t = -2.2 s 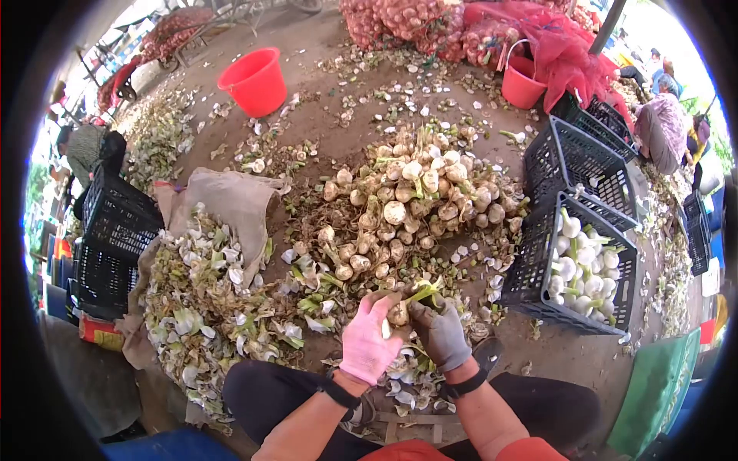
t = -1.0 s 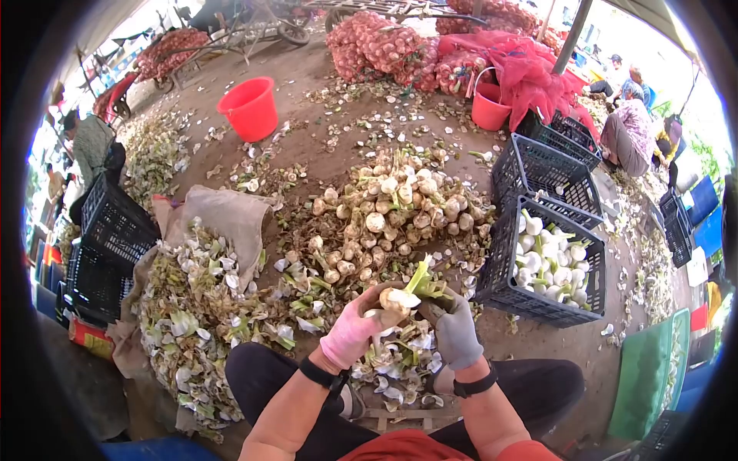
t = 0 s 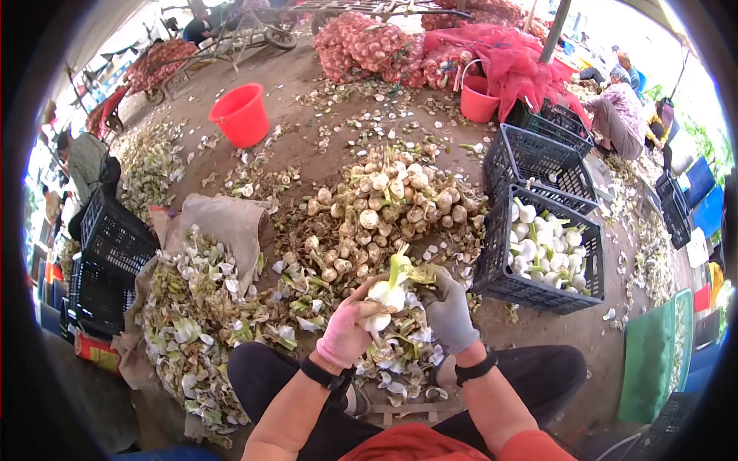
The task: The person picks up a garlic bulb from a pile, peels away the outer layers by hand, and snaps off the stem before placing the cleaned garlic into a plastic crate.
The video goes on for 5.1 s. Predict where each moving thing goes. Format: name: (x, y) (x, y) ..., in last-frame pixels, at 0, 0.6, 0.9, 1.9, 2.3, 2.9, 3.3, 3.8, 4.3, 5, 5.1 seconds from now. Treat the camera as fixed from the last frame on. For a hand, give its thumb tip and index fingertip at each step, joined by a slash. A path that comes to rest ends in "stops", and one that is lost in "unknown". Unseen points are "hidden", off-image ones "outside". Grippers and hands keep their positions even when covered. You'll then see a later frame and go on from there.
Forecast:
garlic bulb with green stem: (387, 296) (384, 301) (395, 314) (390, 303) (384, 295) (394, 296) (391, 316) (409, 316) (527, 146) hidden hidden
small peeled white garlic bulb: (374, 322) (363, 312) (368, 319) (368, 318) (367, 317) hidden hidden hidden (539, 155) hidden hidden
left hand: (375, 307)/(388, 278) (398, 314)/(390, 287) (390, 327)/(393, 291) (378, 302)/(380, 293) (362, 287)/(378, 276) (380, 293)/(383, 283) (389, 325)/(387, 311) (408, 311)/(410, 301) (421, 303)/(412, 271) (399, 309)/(396, 286) (398, 307)/(394, 285)
right hand: (417, 294)/(413, 272) (409, 298)/(407, 284) (424, 281)/(422, 272) (425, 295)/(423, 286) (407, 302)/(406, 280) (416, 306)/(414, 281) (397, 298)/(395, 290) (432, 307)/(400, 302) (531, 174)/(514, 167) (381, 238)/(387, 226) (385, 243)/(388, 235)

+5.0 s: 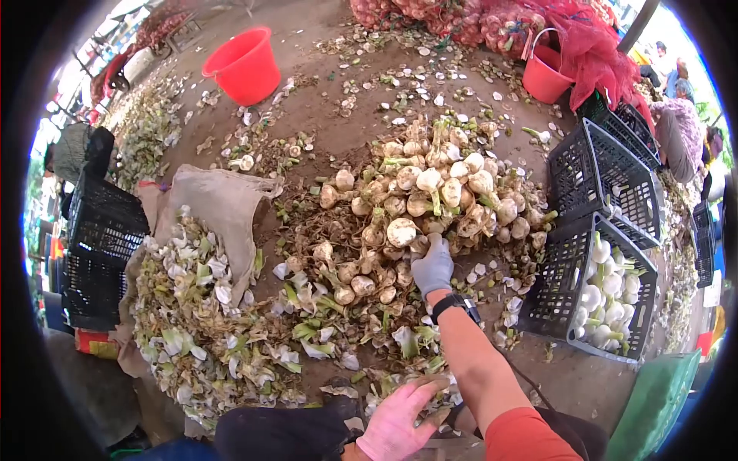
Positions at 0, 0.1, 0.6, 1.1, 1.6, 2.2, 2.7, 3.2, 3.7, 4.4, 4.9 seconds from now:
garlic bulb with thick green stem: (405, 274) (405, 274) (390, 281) (406, 329) (424, 414) (434, 439) (433, 439) (437, 448) (455, 449) (448, 450) (452, 455)
left hand: (441, 416)/(441, 382) (440, 414)/(439, 381) (442, 439)/(446, 405) (428, 415)/(422, 383) (447, 433)/(436, 389) (452, 458)/(441, 418) (416, 437)/(442, 412) outside/(448, 420) outside/(455, 422) (444, 460)/(455, 422) outside/(455, 428)
right hand: (418, 256)/(429, 241) (424, 266)/(430, 254) (398, 290)/(399, 266) (403, 336)/(414, 313) (472, 412)/(475, 385) (461, 427)/(462, 416) (469, 424)/(470, 411) (485, 414)/(482, 405) (481, 450)/(488, 417) (479, 443)/(487, 431) (484, 449)/(490, 413)

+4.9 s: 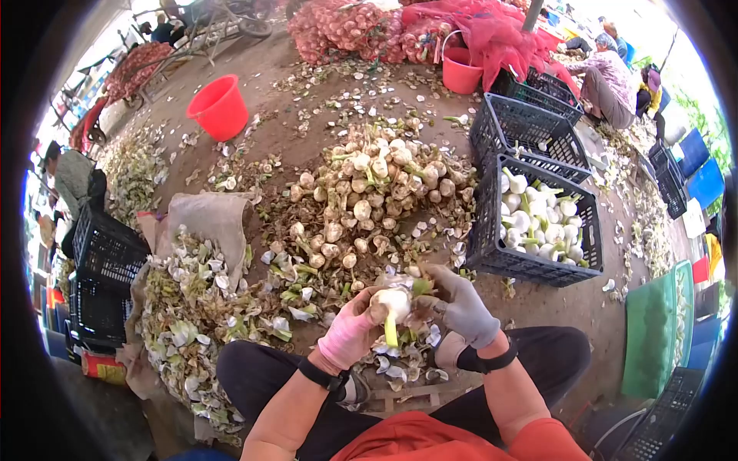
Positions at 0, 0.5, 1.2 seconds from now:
garlic bulb with thick green stem: (391, 304) (410, 342) (397, 332)
left hand: (377, 307)/(391, 287) (398, 340)/(410, 319) (417, 351)/(403, 321)
right hand: (417, 299)/(415, 272) (420, 303)/(409, 288) (413, 304)/(408, 297)

